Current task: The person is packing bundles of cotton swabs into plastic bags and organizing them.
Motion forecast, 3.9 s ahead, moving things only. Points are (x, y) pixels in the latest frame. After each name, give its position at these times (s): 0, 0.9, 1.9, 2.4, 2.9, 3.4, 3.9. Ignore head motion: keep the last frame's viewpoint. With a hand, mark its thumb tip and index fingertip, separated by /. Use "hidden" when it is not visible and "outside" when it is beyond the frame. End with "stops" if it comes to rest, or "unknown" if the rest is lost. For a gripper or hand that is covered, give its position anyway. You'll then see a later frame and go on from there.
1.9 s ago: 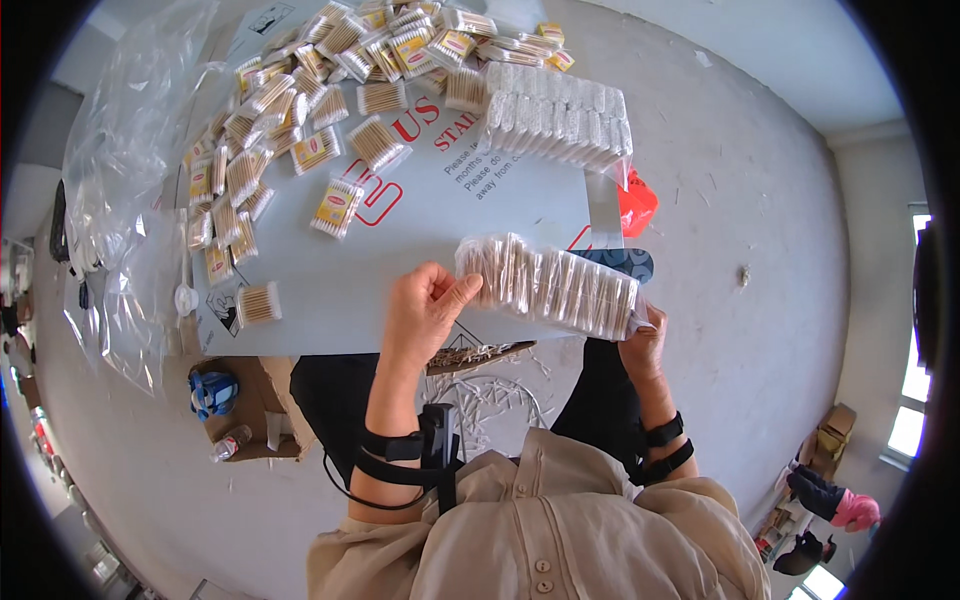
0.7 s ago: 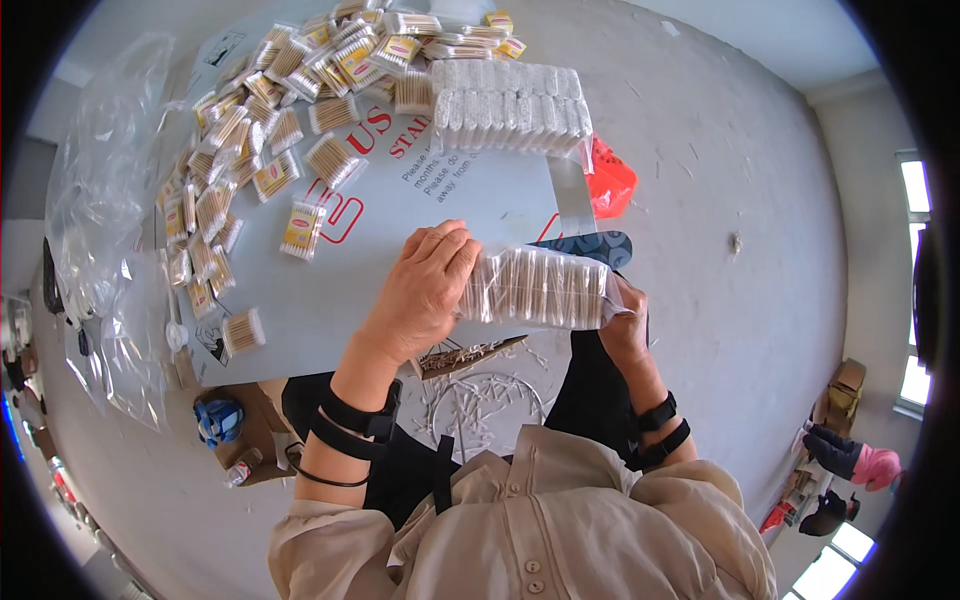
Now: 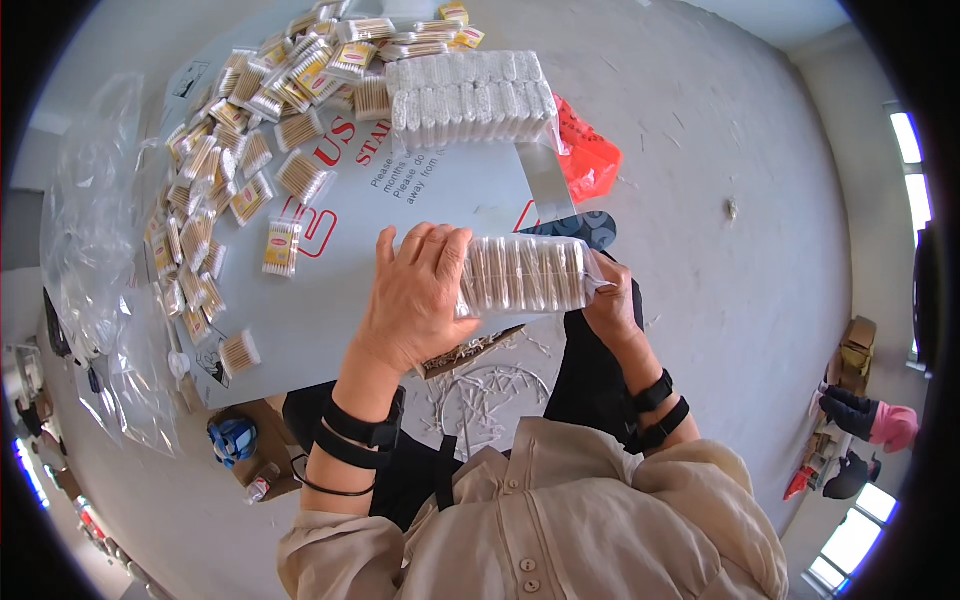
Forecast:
clear zip bag filled with cotton swab packs: (495, 276) (487, 275) (392, 286) (403, 272) (418, 287) (431, 286) (444, 305)
left hand: (460, 306)/(464, 237) (446, 337)/(484, 277) (369, 296)/(352, 236) (336, 282)/(335, 254) (367, 286)/(358, 290) (440, 295)/(408, 275) (369, 250)/(349, 279)
right hand: (569, 279)/(578, 276) (567, 280)/(576, 277) (419, 255)/(426, 248) (455, 260)/(437, 232) (456, 263)/(458, 251) (445, 256)/(457, 254) (500, 215)/(491, 195)

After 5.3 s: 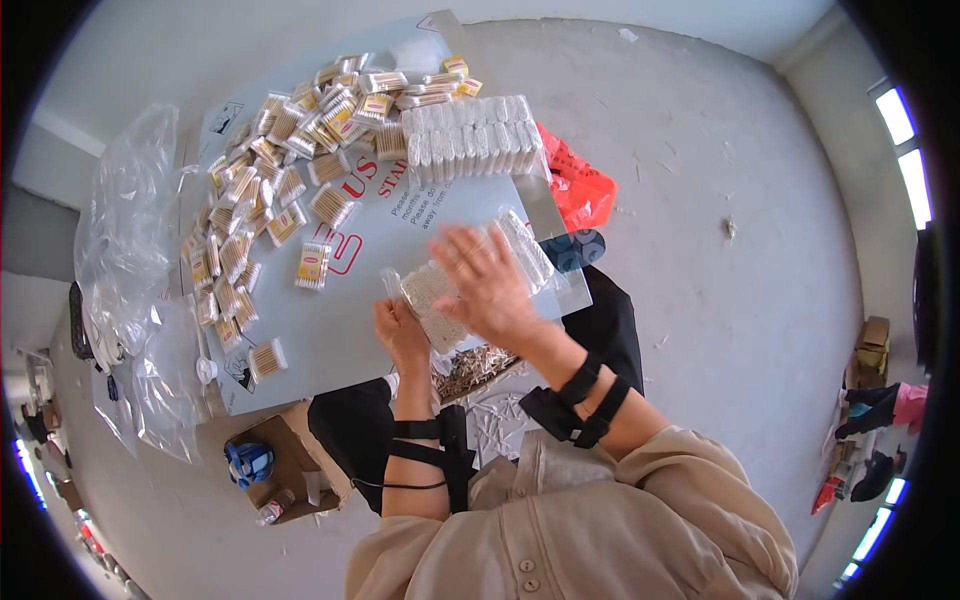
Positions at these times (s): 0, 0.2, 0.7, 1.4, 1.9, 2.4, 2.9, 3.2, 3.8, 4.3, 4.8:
left hand: (399, 299)/(401, 305) (402, 294)/(404, 301) (398, 293)/(403, 305) (397, 302)/(389, 301) (390, 286)/(382, 275) (381, 284)/(382, 287) (477, 264)/(442, 223) (478, 260)/(430, 228) (470, 270)/(450, 226) (510, 240)/(487, 210) (517, 343)/(492, 289)
right hand: (436, 305)/(440, 241) (477, 264)/(480, 211) (438, 293)/(446, 236) (504, 251)/(512, 215) (531, 254)/(525, 223) (508, 290)/(515, 220) (503, 334)/(499, 288) (506, 339)/(496, 294) (511, 275)/(534, 248) (509, 281)/(522, 251) (491, 253)/(497, 211)

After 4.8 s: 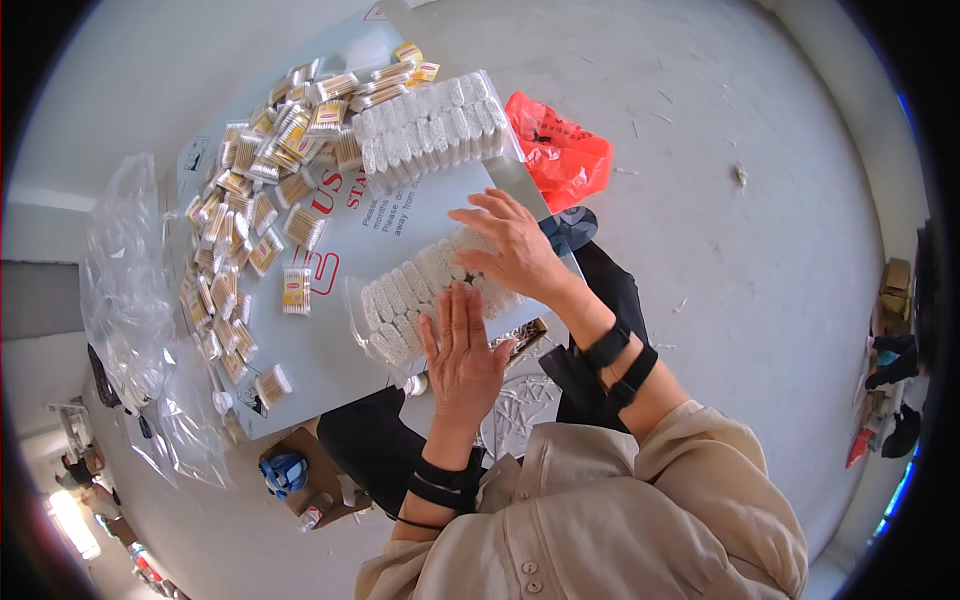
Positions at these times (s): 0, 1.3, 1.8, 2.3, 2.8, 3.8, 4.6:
clear zip bag filled with cotton swab packs: (435, 292) (441, 296) (447, 292) (457, 280) (460, 273) (430, 266) (414, 288)
left hand: (507, 344)/(469, 293) (361, 328)/(372, 335) (366, 315)/(379, 323) (386, 314)/(384, 314) (392, 301)/(399, 315) (335, 273)/(336, 287) (350, 310)/(351, 305)
right hand: (463, 256)/(463, 209) (462, 245)/(458, 221) (462, 246)/(464, 229) (388, 285)/(381, 268) (501, 263)/(509, 231) (477, 325)/(485, 270) (457, 326)/(428, 278)

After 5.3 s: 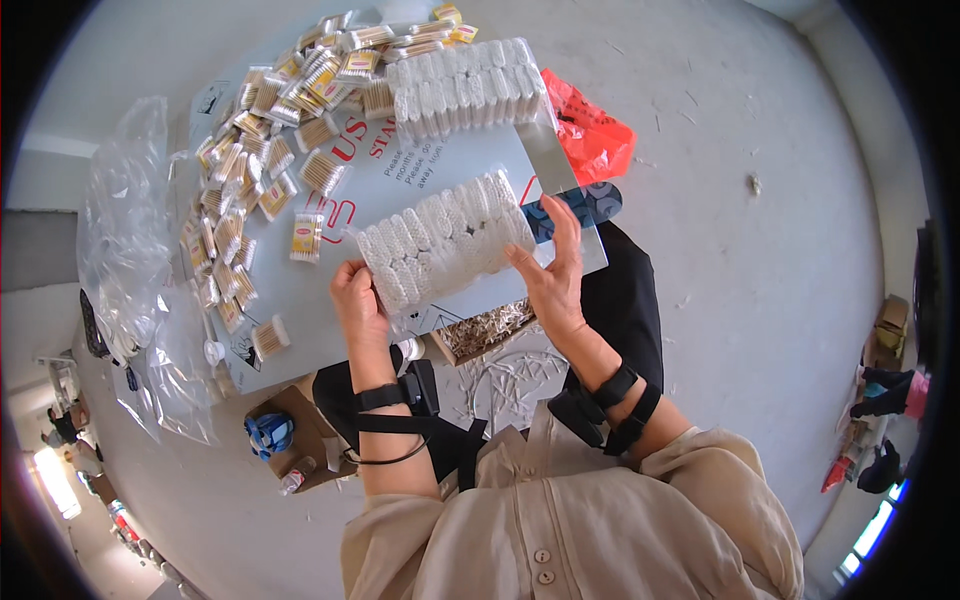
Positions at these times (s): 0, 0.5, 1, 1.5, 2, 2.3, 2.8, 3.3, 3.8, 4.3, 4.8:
clear zip bag filled with cotton swab packs: (446, 243) (466, 248) (462, 242) (459, 257) (465, 242) (473, 242) (455, 247) (477, 248) (467, 267) stops
left hand: (371, 265)/(371, 261) (401, 280)/(389, 269) (387, 261)/(387, 262) (413, 223)/(410, 217) (464, 235)/(468, 226) (448, 248)/(449, 228) (392, 281)/(376, 258) (390, 266)/(384, 274) (395, 275)/(386, 269) (380, 279)/(374, 280) (381, 283)/(376, 286)
right hand: (505, 254)/(535, 205) (505, 254)/(547, 216) (510, 262)/(534, 216) (503, 299)/(523, 226) (515, 287)/(510, 224) (502, 238)/(500, 201) (509, 215)/(512, 207) (532, 208)/(542, 207) (434, 286)/(426, 259) (418, 277)/(414, 265) (416, 271)/(420, 262)

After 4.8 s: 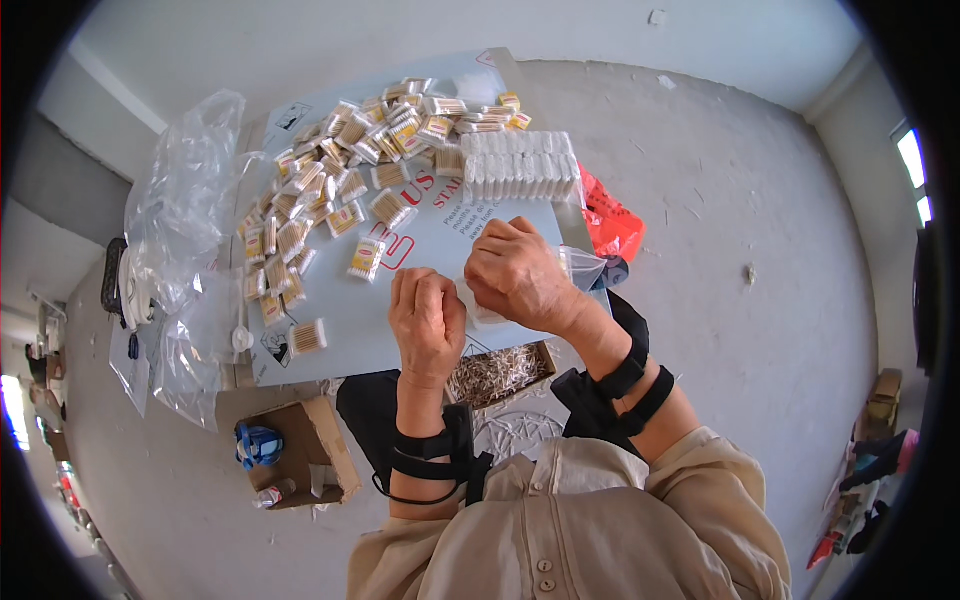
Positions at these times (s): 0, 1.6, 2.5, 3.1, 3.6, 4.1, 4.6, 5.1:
left hand: (448, 290)/(447, 288) (477, 291)/(469, 271) (441, 293)/(432, 294) (437, 290)/(434, 293) (440, 288)/(436, 294) (427, 284)/(422, 292) (418, 278)/(416, 288) (451, 286)/(446, 273)
right hand: (477, 286)/(484, 278) (593, 259)/(596, 257) (591, 267)/(593, 259) (464, 298)/(465, 283) (523, 287)/(531, 272) (573, 270)/(582, 265) (586, 267)/(592, 266) (578, 272)/(587, 268)

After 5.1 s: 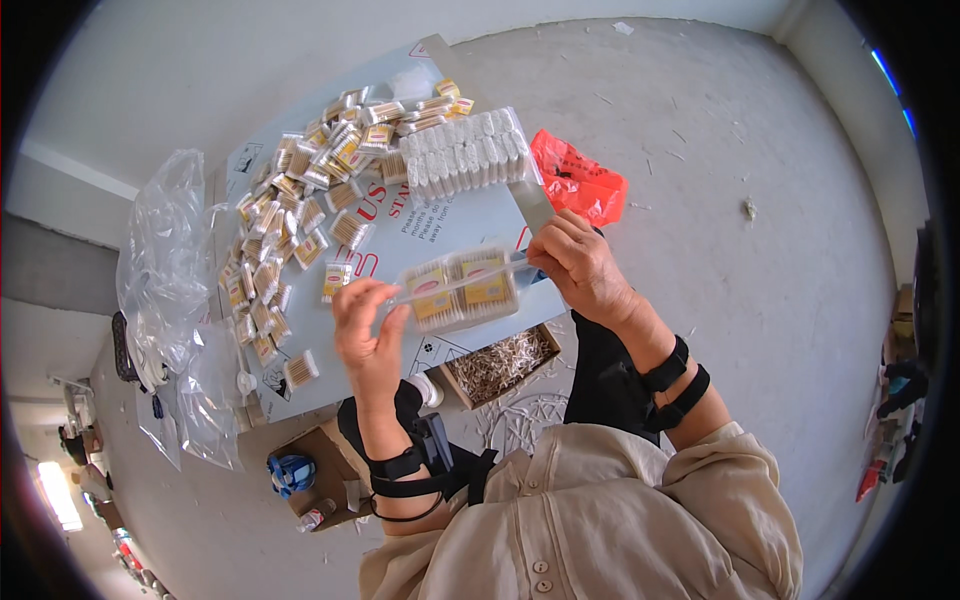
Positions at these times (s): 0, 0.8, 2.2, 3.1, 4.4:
left hand: (402, 304)/(392, 293) (457, 284)/(453, 284) (444, 310)/(422, 269) (422, 328)/(402, 309) (403, 313)/(393, 298)
right hand: (531, 261)/(539, 255) (480, 286)/(490, 276) (497, 324)/(503, 271) (526, 274)/(524, 248) (526, 298)/(514, 318)

